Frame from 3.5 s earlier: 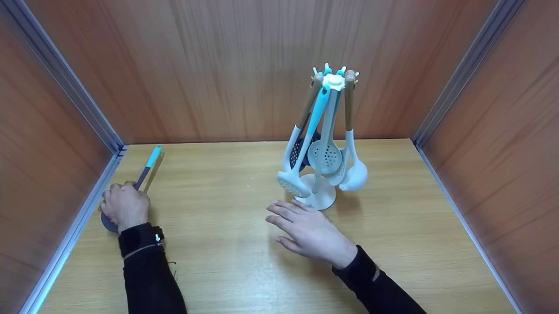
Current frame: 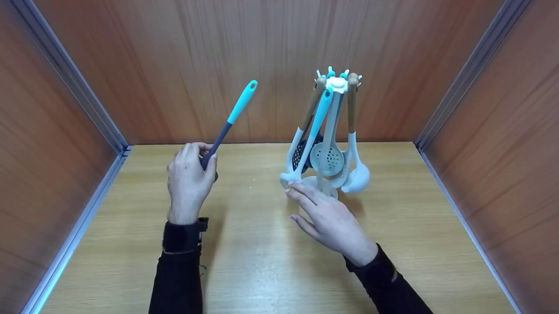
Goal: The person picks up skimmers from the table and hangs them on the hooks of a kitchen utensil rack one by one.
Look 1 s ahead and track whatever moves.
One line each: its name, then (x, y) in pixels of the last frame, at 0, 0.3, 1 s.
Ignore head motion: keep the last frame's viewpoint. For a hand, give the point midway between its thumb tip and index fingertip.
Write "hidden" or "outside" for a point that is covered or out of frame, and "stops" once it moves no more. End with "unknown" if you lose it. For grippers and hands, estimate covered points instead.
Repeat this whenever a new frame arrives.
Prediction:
dark navy skimmer with turquoise handle: (220, 138) (230, 139) (247, 143)
left hand: (207, 153) (216, 154) (235, 159)
right hand: (284, 205) (288, 200) (295, 192)

